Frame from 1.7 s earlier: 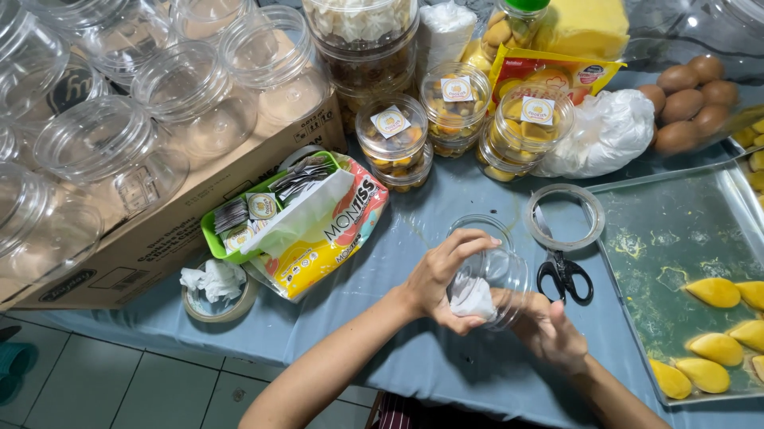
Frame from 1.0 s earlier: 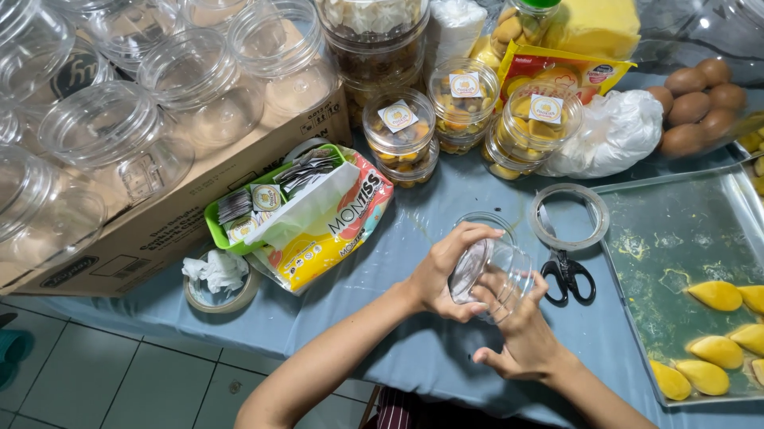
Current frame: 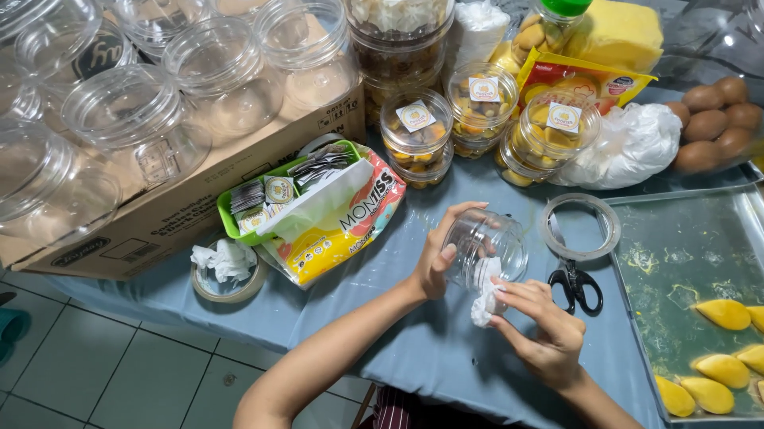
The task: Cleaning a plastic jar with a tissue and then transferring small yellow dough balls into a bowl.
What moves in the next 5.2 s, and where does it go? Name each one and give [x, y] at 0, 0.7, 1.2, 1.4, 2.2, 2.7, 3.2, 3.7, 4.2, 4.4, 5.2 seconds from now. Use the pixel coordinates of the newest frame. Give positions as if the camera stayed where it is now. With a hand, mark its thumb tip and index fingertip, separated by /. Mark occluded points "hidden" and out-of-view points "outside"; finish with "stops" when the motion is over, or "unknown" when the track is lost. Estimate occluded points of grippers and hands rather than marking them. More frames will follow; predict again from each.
small clear plastic jar: [486, 251] [513, 259] [523, 255] [524, 255] [520, 250] [491, 261] [515, 256] [488, 261] [486, 261] [487, 264] [478, 254]
crumpled white tissue: [486, 293] [513, 297] [530, 288] [535, 289] [523, 286] [492, 297] [517, 292] [526, 313] [543, 309] [544, 309] [540, 300]
left hand: [455, 245]/[485, 207] [498, 296]/[498, 217] [502, 308]/[492, 217] [506, 306]/[497, 229] [507, 299]/[497, 212] [444, 258]/[497, 232] [502, 298]/[499, 221] [442, 242]/[493, 211] [439, 244]/[490, 210] [442, 248]/[493, 214] [424, 227]/[487, 207]
right hand: [487, 318]/[499, 299] [508, 314]/[548, 273] [534, 298]/[545, 288] [542, 295]/[551, 288] [523, 298]/[540, 289] [510, 308]/[505, 310] [516, 305]/[534, 298] [535, 329]/[537, 325] [532, 287]/[529, 279] [533, 286]/[530, 292] [578, 302]/[538, 299]

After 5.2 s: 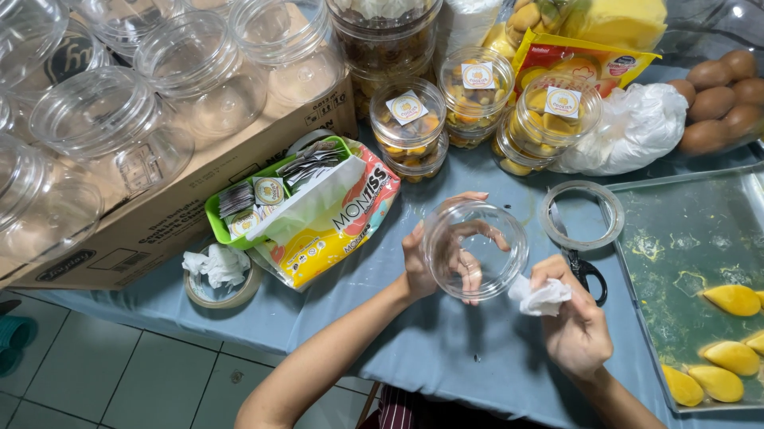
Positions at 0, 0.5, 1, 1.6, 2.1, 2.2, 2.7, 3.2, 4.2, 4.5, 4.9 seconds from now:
small clear plastic jar: [474, 250] [466, 225] [484, 226] [484, 219] [507, 248] [511, 250] [516, 276] [520, 289] [529, 304] [531, 308] [524, 302]
crumpled white tissue: [540, 296] [495, 306] [539, 279] [509, 290] [524, 270] [521, 271] [491, 293] [496, 305] [519, 285] [512, 288] [508, 317]
left hand: [416, 224]/[483, 200] [416, 203]/[478, 193] [434, 208]/[481, 201] [438, 239]/[466, 190] [506, 294]/[486, 213] [507, 299]/[490, 216] [502, 319]/[508, 239] [505, 333]/[519, 249] [504, 347]/[525, 287] [519, 331]/[528, 328] [503, 331]/[525, 317]
right hand: [579, 297]/[538, 294] [493, 315]/[495, 266] [540, 287]/[562, 281] [517, 303]/[526, 293] [536, 294]/[543, 281] [538, 290]/[543, 284] [511, 311]/[498, 308] [509, 302]/[502, 296] [528, 283]/[527, 289] [520, 279]/[519, 276] [513, 314]/[517, 311]

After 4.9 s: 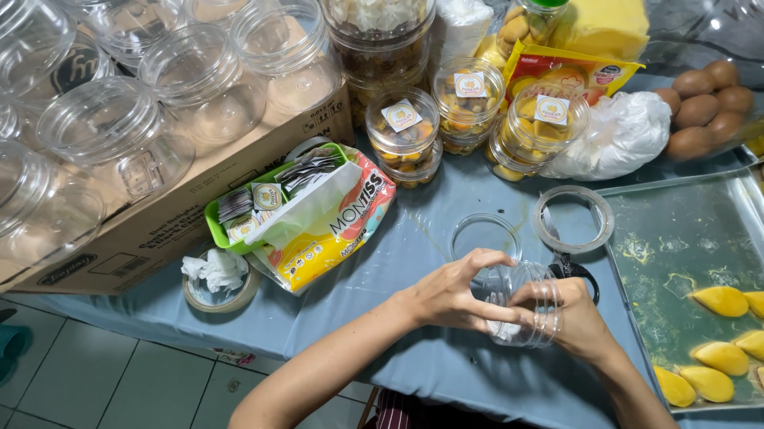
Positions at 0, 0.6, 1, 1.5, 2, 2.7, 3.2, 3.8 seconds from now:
small clear plastic jar: [519, 304] [524, 294] [521, 298] [527, 312] [515, 285] [501, 272] [511, 281] [504, 272]
crumpled white tissue: [504, 319] [523, 320] [507, 309] [511, 290] [504, 250] [482, 273] [484, 270] [491, 258]
left hand: [499, 333]/[520, 318] [512, 322]/[511, 299] [509, 333]/[513, 292] [521, 320]/[528, 346] [511, 333]/[508, 258] [489, 295]/[507, 234] [504, 318]/[513, 241] [500, 305]/[503, 223]
right hand: [509, 316]/[513, 314] [543, 315]/[517, 310] [514, 314]/[518, 299] [514, 286]/[521, 300] [509, 283]/[513, 265] [495, 368]/[489, 293] [496, 344]/[493, 285] [493, 343]/[497, 281]

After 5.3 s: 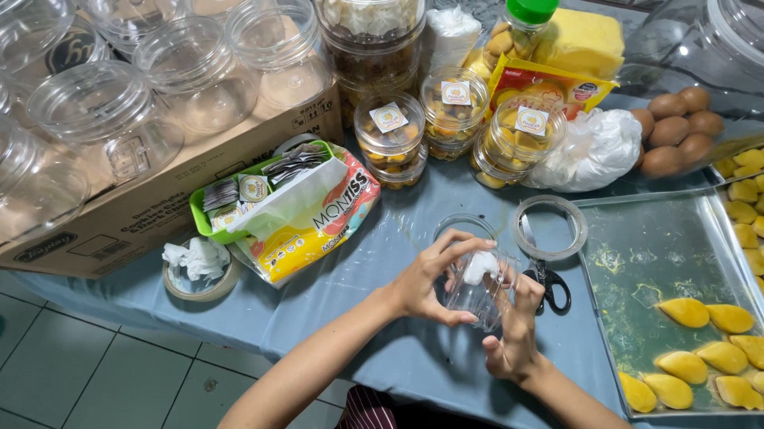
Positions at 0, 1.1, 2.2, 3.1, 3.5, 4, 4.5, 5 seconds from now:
small clear plastic jar: [481, 288] [477, 282] [483, 277] [483, 271] [483, 276] [482, 289] [487, 278] [486, 283]
crumpled white tissue: [481, 267] [472, 258] [476, 305] [462, 294] [488, 250] [463, 296] [489, 275] [476, 248]
left hand: [475, 321]/[489, 246] [471, 313]/[481, 239] [480, 326]/[482, 248] [477, 316]/[475, 238] [478, 318]/[480, 239] [475, 335]/[488, 255] [480, 322]/[485, 242] [480, 328]/[488, 254]
right hand: [491, 345]/[491, 277] [490, 339]/[478, 269] [529, 326]/[472, 306] [550, 325]/[471, 306] [488, 335]/[467, 269] [514, 323]/[471, 286] [559, 291]/[498, 262] [529, 305]/[475, 261]

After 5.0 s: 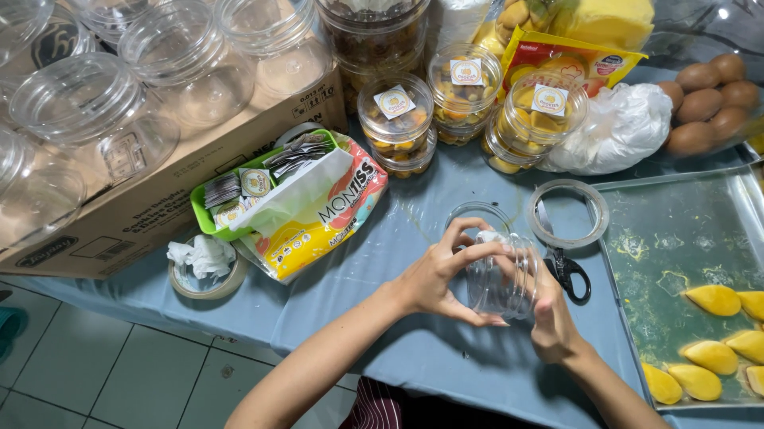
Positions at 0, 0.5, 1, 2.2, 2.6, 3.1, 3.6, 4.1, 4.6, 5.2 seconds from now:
small clear plastic jar: [503, 279] [500, 276] [496, 278] [490, 276] [495, 285] [487, 278] [487, 273] [489, 280] [488, 277] [483, 268]
crumpled white tissue: [491, 242] [484, 298] [483, 298] [514, 296] [487, 305] [468, 288] [469, 269] [475, 268] [476, 262] [472, 266]
left hand: [497, 326]/[505, 249] [495, 323]/[502, 243] [488, 312]/[499, 236] [464, 272]/[504, 229] [471, 282]/[513, 243] [464, 275]/[506, 233] [459, 269]/[502, 230] [462, 269]/[509, 244] [466, 265]/[507, 243] [461, 263]/[497, 229]
right hand: [550, 303]/[489, 254] [565, 309]/[489, 295] [495, 309]/[479, 284] [523, 300]/[540, 293] [490, 305]/[510, 309] [481, 360]/[460, 301] [470, 368]/[458, 291] [461, 371]/[455, 299] [465, 359]/[463, 292] [469, 355]/[464, 288]

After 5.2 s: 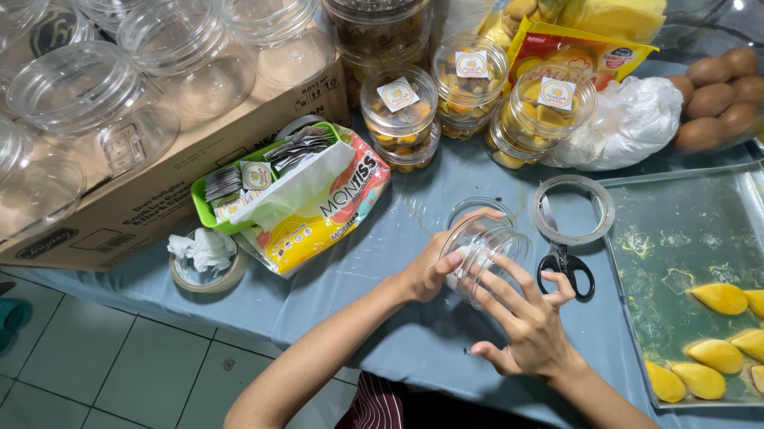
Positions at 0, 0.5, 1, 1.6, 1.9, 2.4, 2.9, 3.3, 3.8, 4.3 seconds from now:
small clear plastic jar: [486, 261] [490, 266] [485, 259] [484, 257] [484, 256] [490, 273] [491, 275] [496, 269] [505, 268] [513, 280]
crumpled white tissue: [474, 260] [468, 272] [471, 259] [470, 259] [474, 273] [481, 249] [462, 264] [481, 266] [514, 250] [504, 295]
left hand: [463, 256]/[501, 223] [473, 276]/[502, 222] [470, 267]/[497, 214] [473, 271]/[493, 212] [470, 271]/[491, 212] [470, 271]/[506, 229] [467, 269]/[509, 235] [490, 306]/[495, 228] [504, 316]/[504, 244] [502, 329]/[517, 260]
right hand: [471, 349]/[466, 282] [478, 355]/[467, 287] [479, 335]/[480, 276] [485, 338]/[470, 288] [529, 345]/[480, 298] [456, 353]/[489, 273] [468, 376]/[469, 301] [482, 332]/[483, 286] [578, 325]/[507, 261] [586, 291]/[505, 289]

